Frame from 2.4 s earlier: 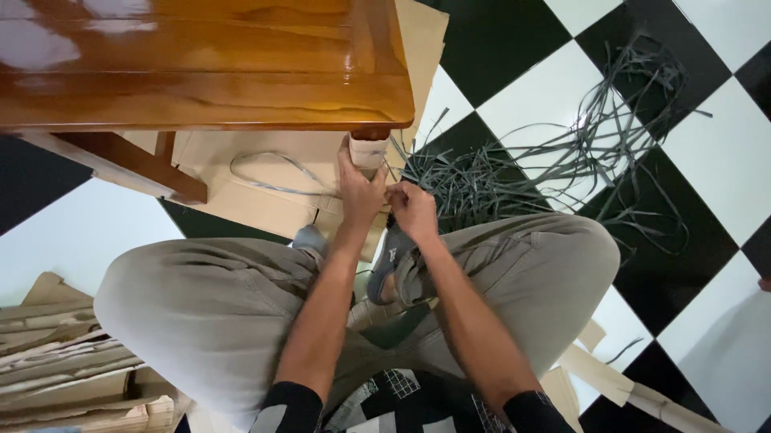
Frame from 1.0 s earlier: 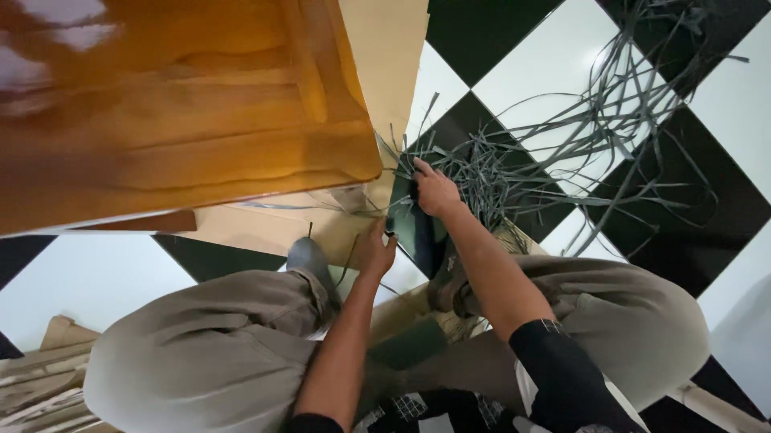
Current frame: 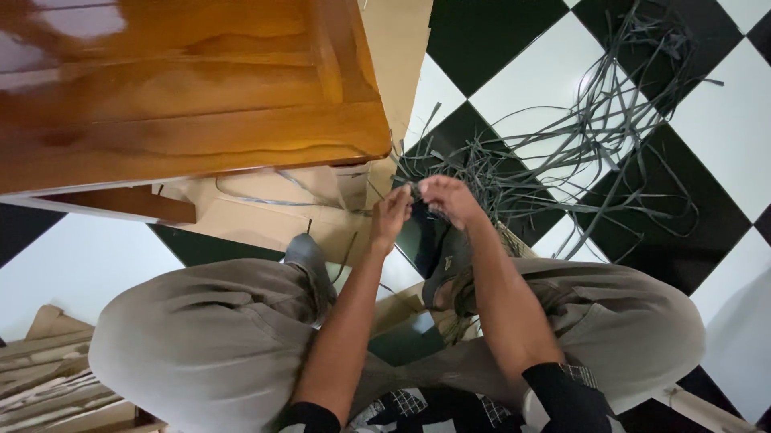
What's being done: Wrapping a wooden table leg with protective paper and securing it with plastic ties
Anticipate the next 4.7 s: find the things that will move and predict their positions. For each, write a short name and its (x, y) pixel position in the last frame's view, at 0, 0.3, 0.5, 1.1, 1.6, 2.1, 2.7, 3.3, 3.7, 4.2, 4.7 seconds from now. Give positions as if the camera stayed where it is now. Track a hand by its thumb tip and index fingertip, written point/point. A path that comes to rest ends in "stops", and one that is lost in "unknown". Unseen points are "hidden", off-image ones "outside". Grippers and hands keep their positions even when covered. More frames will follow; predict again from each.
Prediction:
gray plastic tie: (413, 189) (405, 204) (402, 198) (394, 193) (398, 195) (393, 179) (373, 157) (352, 152) (353, 163) (363, 171) (372, 173)
left hand: (407, 190)/(411, 190) (399, 189)/(406, 189) (402, 189)/(408, 206) (390, 186)/(398, 185) (392, 193)/(395, 204) (370, 192)/(364, 198) (373, 174)/(327, 152) (322, 153)/(325, 144) (329, 164)/(330, 161) (330, 174)/(335, 179) (354, 178)/(353, 179)
right hand: (427, 185)/(427, 181) (418, 215)/(418, 211) (416, 194)/(408, 187) (402, 191)/(398, 201) (403, 188)/(402, 202) (423, 174)/(422, 176) (371, 151)/(366, 146) (374, 159)/(368, 163) (378, 153)/(364, 149) (376, 163)/(375, 170) (377, 176)/(377, 183)

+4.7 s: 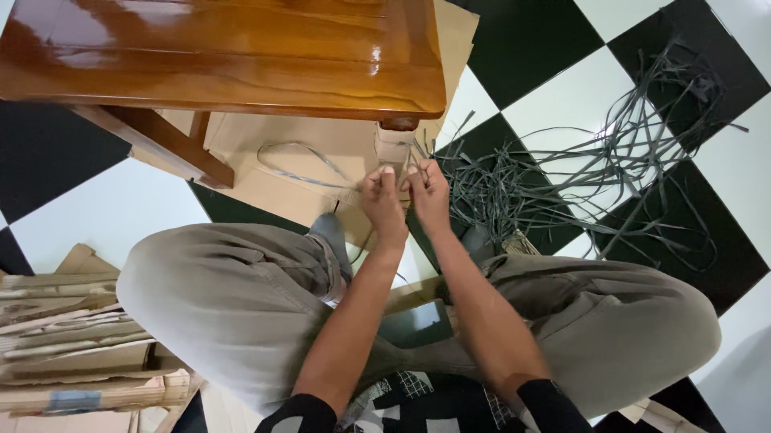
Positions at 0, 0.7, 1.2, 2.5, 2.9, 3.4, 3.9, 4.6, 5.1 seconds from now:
left hand: (388, 169)/(387, 171) (413, 170)/(410, 169) (414, 168)/(410, 168) (409, 176)/(404, 168) (408, 177)/(405, 168) (410, 177)/(412, 174) (400, 168)/(400, 170) (402, 160)/(398, 162) (408, 167)/(401, 162)
right hand: (412, 169)/(412, 175) (425, 172)/(421, 174) (421, 183)/(421, 183) (410, 164)/(421, 167) (407, 169)/(416, 172) (419, 163)/(416, 165) (412, 164)/(406, 165) stops

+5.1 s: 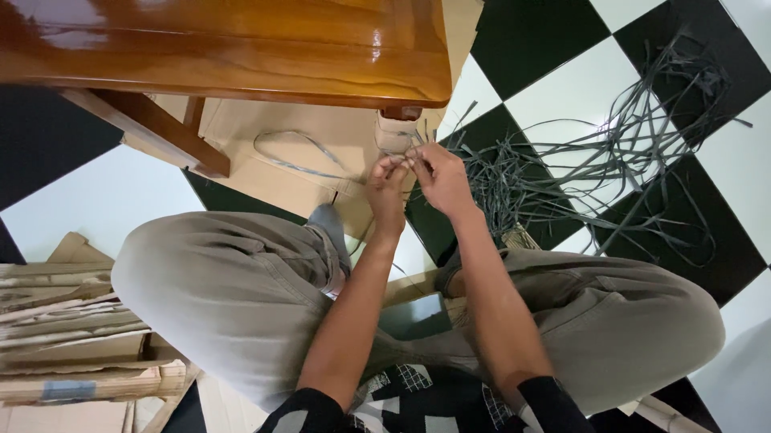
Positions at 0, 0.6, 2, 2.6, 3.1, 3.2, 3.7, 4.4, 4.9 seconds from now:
left hand: (409, 161)/(402, 157) (407, 166)/(401, 159) (408, 171)/(408, 174) (395, 168)/(396, 171) (407, 168)/(408, 174) (409, 168)/(410, 173) (403, 156)/(404, 156) (400, 152)/(408, 147) (400, 151)/(405, 150)
right hand: (409, 157)/(408, 158) (414, 161)/(414, 163) (422, 147)/(421, 146) (424, 146)/(420, 145) (414, 161)/(410, 148) (412, 161)/(407, 148) (405, 155)/(405, 152) (412, 153)/(407, 155) (409, 153)/(409, 158)

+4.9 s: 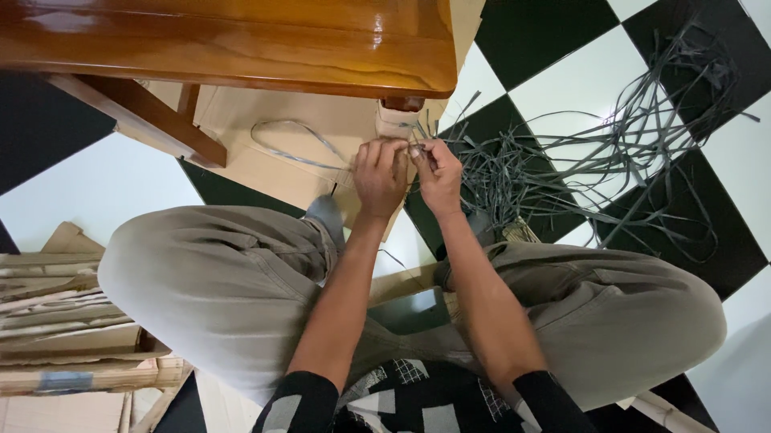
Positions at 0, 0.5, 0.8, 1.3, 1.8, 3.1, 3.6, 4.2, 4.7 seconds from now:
right hand: (413, 149)/(413, 153) (414, 145)/(413, 144) (413, 148)/(410, 144) (415, 149)/(411, 146) (411, 150)/(409, 146) (415, 158)/(414, 155) (418, 139)/(415, 150) (425, 136)/(420, 147) (413, 161)/(413, 161)

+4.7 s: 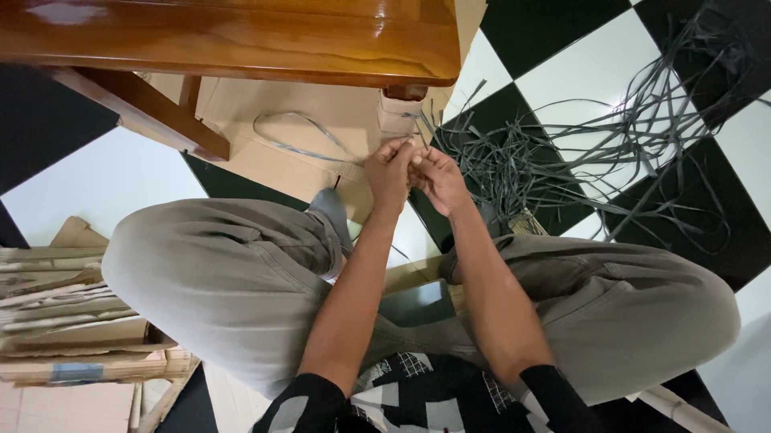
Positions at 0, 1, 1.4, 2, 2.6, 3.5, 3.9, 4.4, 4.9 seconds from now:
gray plastic tie: hidden hidden hidden (470, 185) (443, 151) (430, 178) (428, 173) (432, 169) (429, 164)
left hand: (408, 143)/(408, 144) (409, 146)/(409, 150) (424, 196)/(416, 198) (414, 212)/(414, 209) (386, 176)/(384, 178) (382, 152)/(396, 151) (386, 151)/(392, 161) (387, 148)/(394, 153) (380, 151)/(386, 134)
right hand: (413, 158)/(414, 158) (408, 181)/(408, 182) (464, 185)/(462, 184) (481, 183)/(481, 184) (474, 130)/(465, 130) (421, 162)/(431, 172) (429, 158)/(438, 155) (439, 156)/(441, 163) (427, 145)/(421, 149)

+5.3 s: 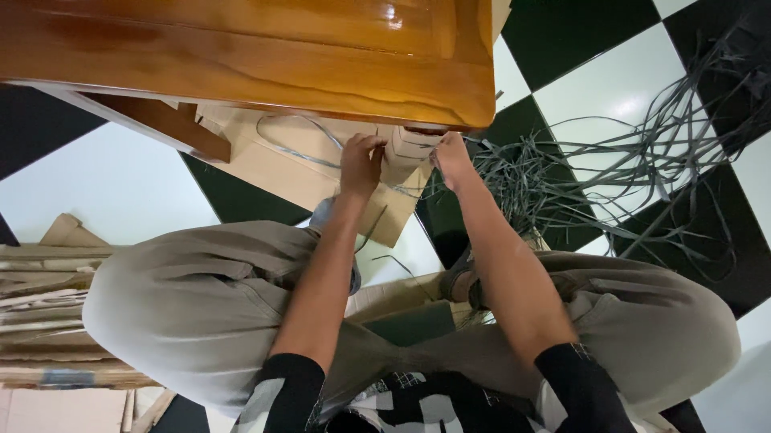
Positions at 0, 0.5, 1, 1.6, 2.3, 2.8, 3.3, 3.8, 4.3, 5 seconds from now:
gray plastic tie: (428, 159) (429, 163) (420, 171) (413, 185) (422, 177) stops
left hand: (382, 148)/(388, 143) (380, 164)/(383, 166) (396, 174)/(395, 178) (411, 172)/(402, 174) (421, 171)/(416, 175) (420, 182)/(418, 178) (415, 180)/(411, 185) (397, 169)/(401, 175) (414, 177)/(411, 180) (415, 181)/(411, 177)
right hand: (431, 147)/(435, 150) (443, 151)/(438, 161) (428, 171)/(427, 180) (419, 189)/(417, 187) (430, 181)/(426, 181) (429, 188)/(421, 181) (430, 185)/(425, 185) (424, 182)/(422, 176) (424, 180)/(421, 174) (429, 182)/(426, 181)

